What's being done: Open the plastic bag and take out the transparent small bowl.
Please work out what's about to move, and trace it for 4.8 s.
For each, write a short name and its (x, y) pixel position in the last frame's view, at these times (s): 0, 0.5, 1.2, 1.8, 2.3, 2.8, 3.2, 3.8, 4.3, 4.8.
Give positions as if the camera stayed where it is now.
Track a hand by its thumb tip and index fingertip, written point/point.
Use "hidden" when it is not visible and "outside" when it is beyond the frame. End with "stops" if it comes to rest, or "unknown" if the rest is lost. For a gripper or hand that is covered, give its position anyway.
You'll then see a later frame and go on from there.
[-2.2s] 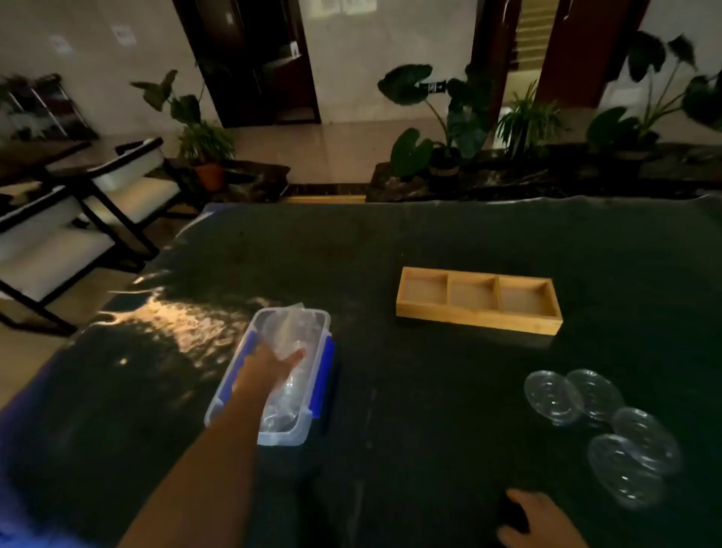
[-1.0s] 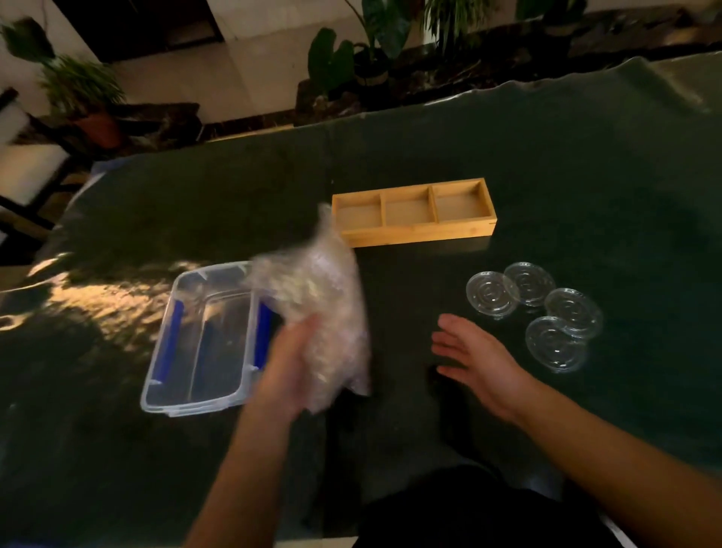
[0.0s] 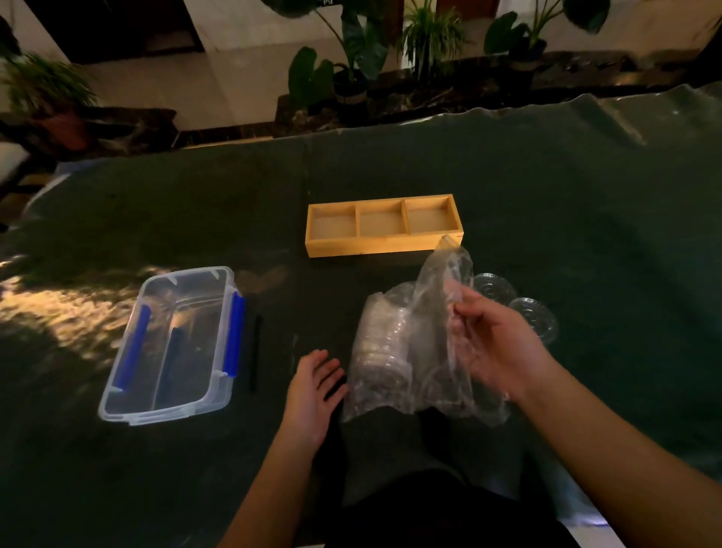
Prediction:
clear plastic bag: (415, 345) (392, 326) (451, 326) (462, 382) (467, 390) (488, 403) (502, 409) (368, 353) stops
small transparent bowl: hidden hidden hidden hidden hidden hidden hidden (484, 289) (409, 291) (376, 329)
left hand: (320, 351)/(328, 352) (339, 296)/(360, 307) (387, 318)/(409, 336) (422, 362)/(432, 386) (344, 377)/(349, 381) (354, 367)/(360, 374) (375, 368)/(381, 377) (301, 374)/(255, 340) (363, 303)/(380, 311) (369, 317)/(383, 309)
right hand: (453, 309)/(433, 283) (427, 299)/(401, 269) (415, 314)/(420, 320) unknown

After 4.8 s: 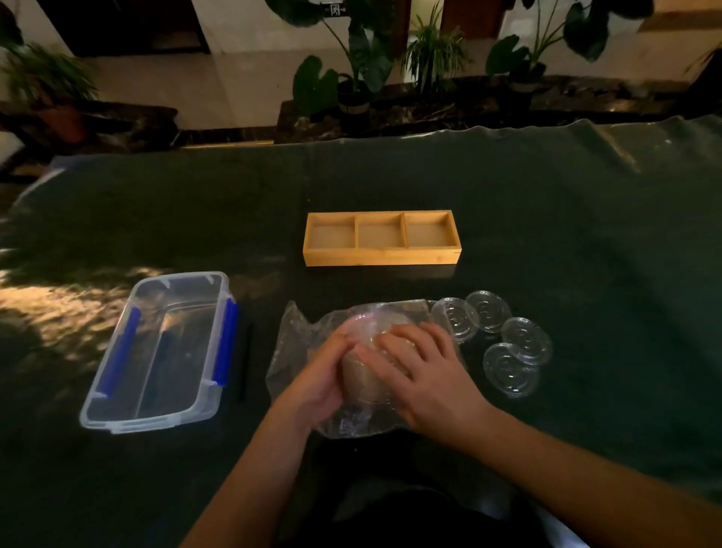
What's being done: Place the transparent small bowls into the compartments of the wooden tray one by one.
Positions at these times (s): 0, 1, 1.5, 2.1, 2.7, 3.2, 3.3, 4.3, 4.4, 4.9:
small transparent bowl: (372, 345) (369, 377) (369, 378) (381, 331) (329, 215) (329, 236) stops
left hand: (366, 332)/(380, 324) (400, 412)/(361, 355) (397, 413)/(349, 354) (399, 408)/(358, 352) (399, 407)/(354, 353) (400, 404)/(358, 358) (400, 404)/(357, 357) stops
right hand: (388, 409)/(359, 340) (359, 414)/(369, 386) (363, 415)/(373, 383) (371, 370)/(391, 350) (319, 239)/(331, 212) (325, 256)/(338, 241) (330, 256)/(337, 239) (360, 413)/(370, 352) (362, 413)/(372, 352) (361, 414)/(373, 360)

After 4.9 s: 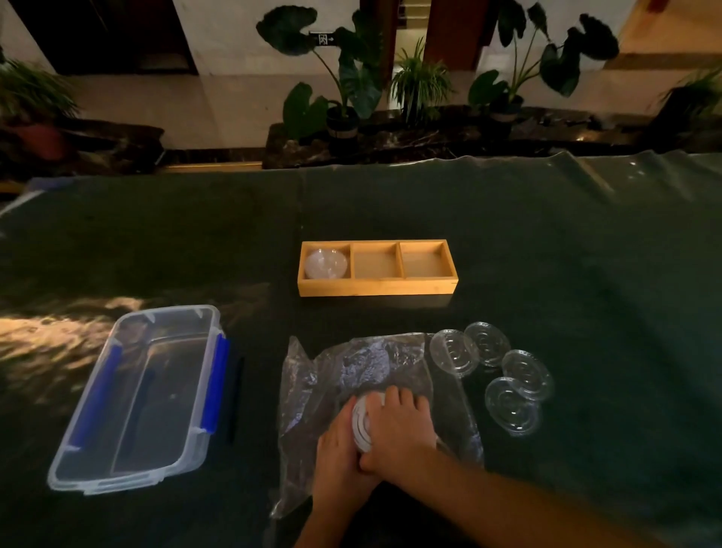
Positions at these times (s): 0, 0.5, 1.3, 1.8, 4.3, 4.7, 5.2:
small transparent bowl: (376, 421) (375, 420) (377, 420) (382, 292) (375, 262) stops
small transparent bowl: hidden hidden hidden (371, 410) (415, 343) (424, 241) (412, 249)
left hand: (399, 451)/(352, 393) (388, 468)/(353, 403) (395, 461)/(357, 401) (399, 456)/(368, 403) (405, 487)/(382, 446) (392, 465)/(381, 444) (391, 470)/(383, 445)
right hand: (362, 461)/(372, 399) (369, 459)/(375, 399) (366, 455)/(376, 397) (368, 319)/(383, 280) (404, 387)/(416, 353) (410, 268)/(432, 247) (397, 260)/(426, 249)

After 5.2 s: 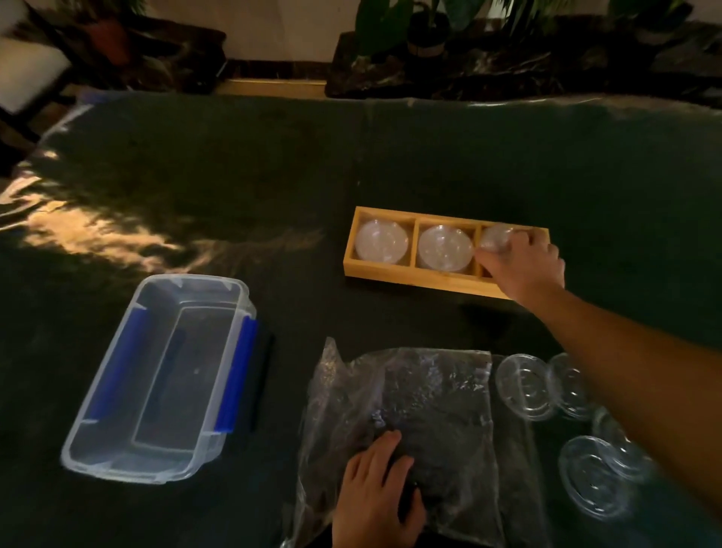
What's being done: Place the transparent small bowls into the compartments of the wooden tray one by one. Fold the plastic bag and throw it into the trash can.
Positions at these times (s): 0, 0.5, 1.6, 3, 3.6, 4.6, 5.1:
round clear plastic lid: (527, 386) (527, 386) (532, 390) (455, 437) (461, 468) hidden hidden
round clear plastic lid: (596, 478) (596, 478) hidden (592, 469) (467, 472) stops
round clear plastic lid: (623, 444) (623, 444) (623, 444) (623, 444) (623, 444) (610, 466) (591, 452)
left hand: (423, 514)/(417, 480) (421, 515)/(418, 481) (435, 522)/(421, 507) (425, 381)/(463, 377) (521, 471)/(497, 421) (494, 464)/(490, 433) (474, 424)/(500, 421)
right hand: (474, 250)/(517, 238) (481, 262)/(512, 249) (536, 425)/(528, 403) (579, 500)/(568, 466) (486, 503)/(475, 501) (603, 482)/(622, 452) (621, 450)/(610, 455)

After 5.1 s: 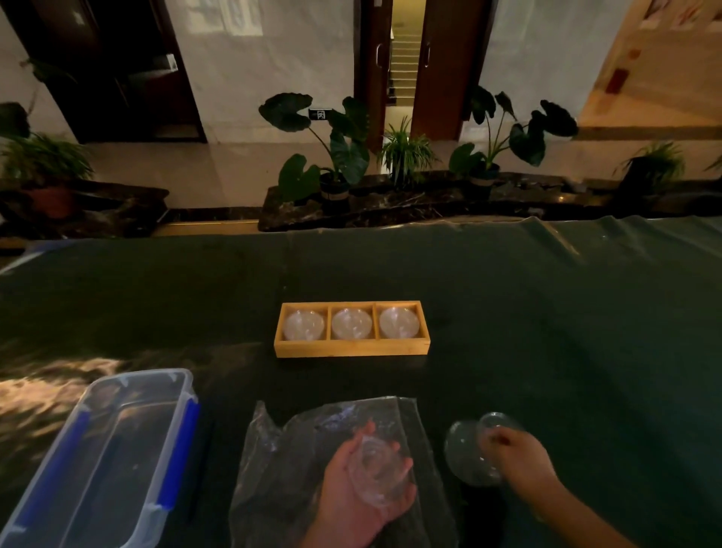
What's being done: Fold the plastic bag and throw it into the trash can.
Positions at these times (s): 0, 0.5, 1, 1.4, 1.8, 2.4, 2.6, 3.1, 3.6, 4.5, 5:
clear plastic bag: (336, 475) (336, 475) (336, 475) (336, 475) (336, 475) (336, 475) (336, 475) (336, 475) (336, 475) (356, 445) (441, 269)
round clear plastic lid: (474, 453) (380, 463) (357, 453) (368, 455) hidden hidden hidden hidden hidden hidden hidden
round clear plastic lid: (500, 433) (500, 433) (495, 430) (415, 437) (345, 443) (308, 360) (309, 327) (297, 321) (304, 323) stops
left hand: (370, 429)/(390, 425) (404, 447)/(394, 423) (366, 441)/(376, 426) (337, 405)/(377, 414) (355, 423)/(383, 424) (313, 343)/(330, 354) (274, 325)/(273, 319) (279, 368)/(276, 335) (282, 342)/(276, 328) (239, 378)/(243, 392) (254, 190)/(290, 225)
right hand: (484, 439)/(479, 445) (422, 429)/(426, 435) (497, 450)/(496, 449) (424, 434)/(423, 441) (343, 496)/(346, 468) (311, 403)/(321, 380) (314, 360)/(324, 340) (292, 348)/(306, 327) (321, 330)/(322, 331) (459, 432)/(455, 434) (546, 288)/(527, 283)

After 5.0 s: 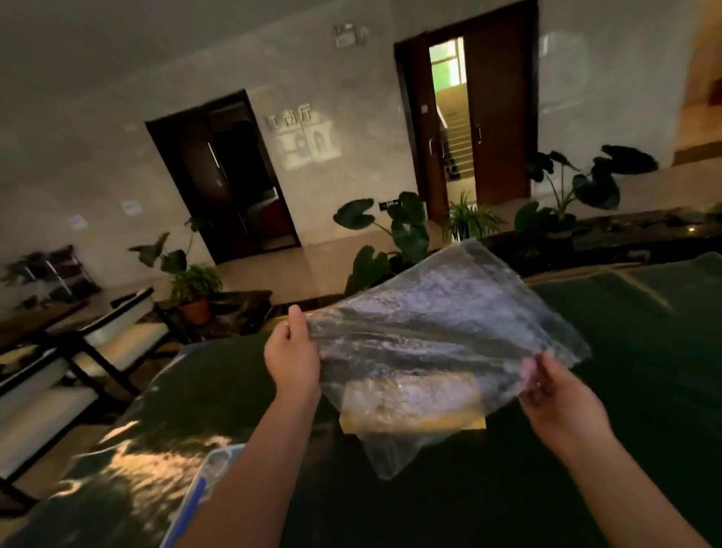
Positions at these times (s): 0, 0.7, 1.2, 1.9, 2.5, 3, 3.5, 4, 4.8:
clear plastic bag: (434, 345) (458, 334) (384, 300) (379, 285) (374, 286) (423, 297) (434, 305) (453, 323) (402, 270)
left hand: (290, 308)/(315, 326) (342, 354)/(392, 375) (339, 332)/(350, 327) (321, 317)/(329, 311) (315, 318)/(320, 307) (330, 306)/(348, 311) (326, 300)/(338, 301) (359, 325)/(348, 310) (333, 312)/(330, 301)
right hand: (539, 353)/(527, 349) (526, 316)/(506, 302) (512, 336)/(497, 332) (532, 313)/(520, 308) (538, 284)/(523, 290) (497, 265)/(483, 258) (502, 267)/(489, 252) (523, 250)/(495, 246) (485, 261)/(449, 269)

